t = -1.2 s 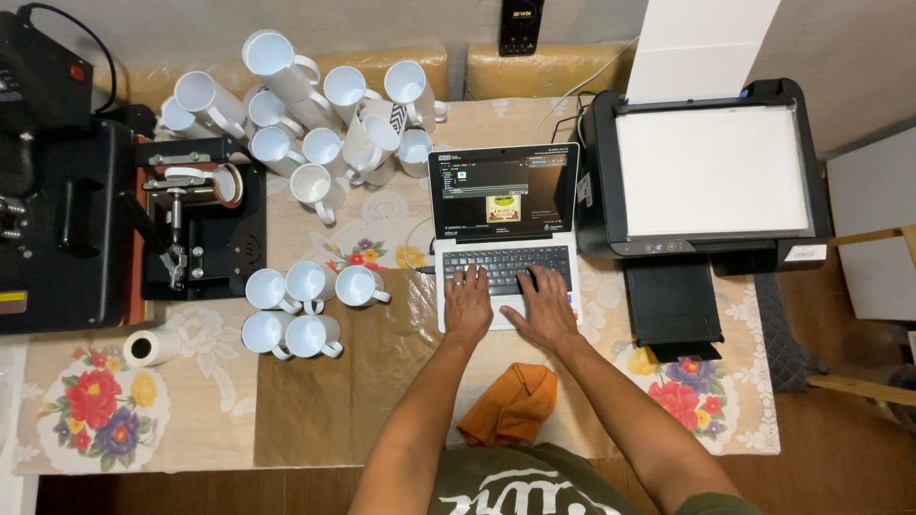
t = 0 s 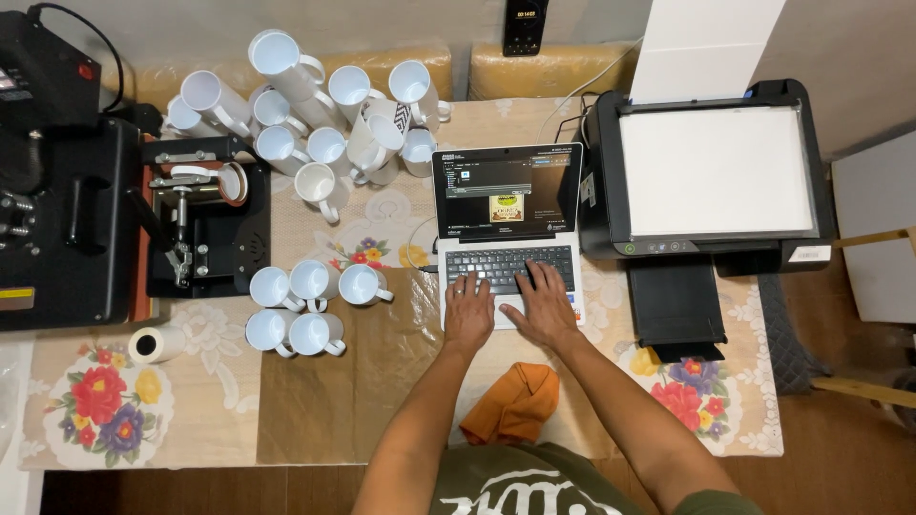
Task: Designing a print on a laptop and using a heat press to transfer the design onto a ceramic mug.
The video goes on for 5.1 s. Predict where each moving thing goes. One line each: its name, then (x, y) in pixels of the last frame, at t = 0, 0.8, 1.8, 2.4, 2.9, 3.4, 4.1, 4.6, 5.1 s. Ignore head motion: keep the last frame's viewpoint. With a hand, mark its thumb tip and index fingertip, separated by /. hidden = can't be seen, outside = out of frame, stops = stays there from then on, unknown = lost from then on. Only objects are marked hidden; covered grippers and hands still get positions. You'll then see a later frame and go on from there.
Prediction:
left hand: (493, 292)/(486, 283) (495, 296)/(486, 281) (483, 320)/(469, 301) (486, 320)/(470, 298) (488, 310)/(471, 289) (503, 294)/(469, 274) (502, 292)/(468, 272) (493, 313)/(470, 290) (489, 323)/(469, 298)
right hand: (501, 304)/(516, 277) (514, 295)/(539, 273) (526, 307)/(550, 280) (530, 315)/(554, 286) (523, 329)/(545, 298) (525, 326)/(550, 295) (521, 330)/(543, 296) (510, 332)/(497, 319) (508, 339)/(500, 331)

